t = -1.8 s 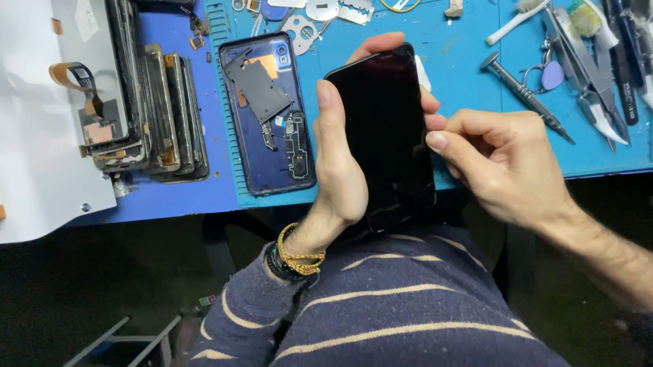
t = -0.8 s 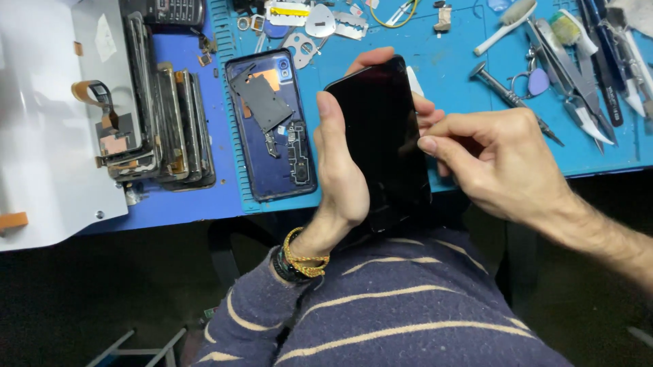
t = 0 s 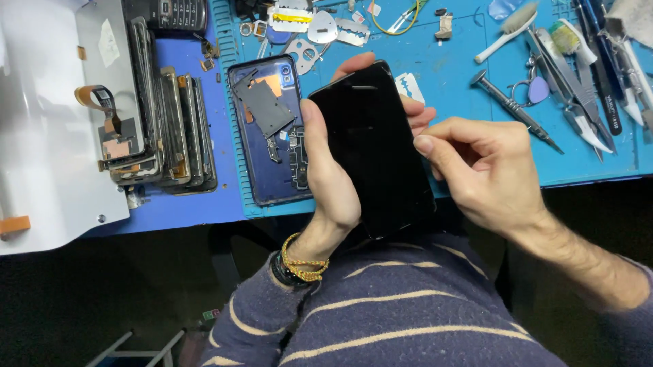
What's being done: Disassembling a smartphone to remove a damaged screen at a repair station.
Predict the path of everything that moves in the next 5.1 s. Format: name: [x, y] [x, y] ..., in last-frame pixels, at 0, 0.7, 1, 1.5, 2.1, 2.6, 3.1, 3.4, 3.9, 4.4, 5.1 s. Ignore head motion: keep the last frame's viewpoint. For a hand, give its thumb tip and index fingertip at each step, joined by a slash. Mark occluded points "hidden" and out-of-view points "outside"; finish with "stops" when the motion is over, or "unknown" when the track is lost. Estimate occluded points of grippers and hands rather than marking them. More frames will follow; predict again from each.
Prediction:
black smartphone: [375, 149] [378, 152] [373, 146] [365, 137] [370, 140] [365, 137] [369, 138] [366, 141] [368, 140] [369, 144] [371, 146]
left hand: [297, 103]/[367, 68] [298, 101]/[367, 63] [284, 102]/[355, 55] [279, 86]/[354, 42] [296, 85]/[364, 46] [275, 94]/[332, 40] [287, 88]/[352, 38] [283, 89]/[346, 43] [280, 96]/[349, 51] [283, 97]/[339, 53] [287, 100]/[350, 54]
right hand: [420, 138]/[416, 143] [419, 126]/[414, 134] [403, 111]/[395, 118] [408, 103]/[404, 97] [406, 105]/[410, 119] [392, 90]/[387, 102] [395, 83]/[392, 80] [386, 82]/[395, 100] [384, 69]/[384, 92] [381, 66]/[390, 94] [389, 71]/[383, 81]

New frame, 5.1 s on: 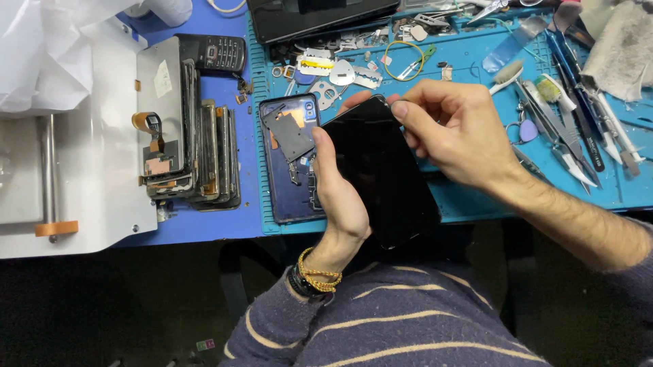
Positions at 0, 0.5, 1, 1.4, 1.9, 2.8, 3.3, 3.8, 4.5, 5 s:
black smartphone: [383, 169] [369, 169] [373, 165] [379, 149] [370, 140] [356, 138] [356, 125] [360, 125] [355, 129] [361, 105]
thin metal pry blade: hidden hidden hidden hidden [440, 178] [441, 166] [434, 160] [436, 165] [426, 162] [418, 159]
left hand: [312, 128]/[366, 94] [297, 128]/[349, 93] [296, 124]/[349, 90] [305, 107]/[375, 81] [295, 113]/[392, 98] [278, 150]/[361, 93] [292, 130]/[379, 92] [295, 127]/[381, 93] [286, 126]/[377, 77] [291, 91]/[389, 58]
right hand: [398, 108]/[393, 116] [395, 128]/[396, 134] [428, 164]/[429, 175] [437, 162]/[442, 178] [446, 176]/[448, 191] [454, 159]/[441, 178] [440, 164]/[429, 182] [438, 168]/[435, 191] [429, 163]/[431, 191] [425, 157]/[425, 183]

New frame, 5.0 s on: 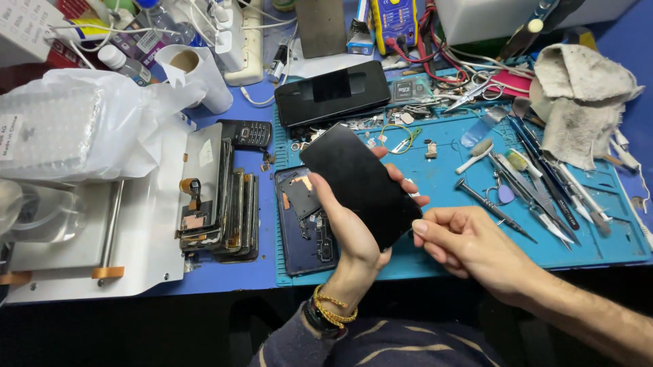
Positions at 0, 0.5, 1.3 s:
black smartphone: [361, 186] [344, 194] [356, 193]
left hand: [307, 177]/[380, 151] [296, 202]/[360, 162] [301, 189]/[373, 160]

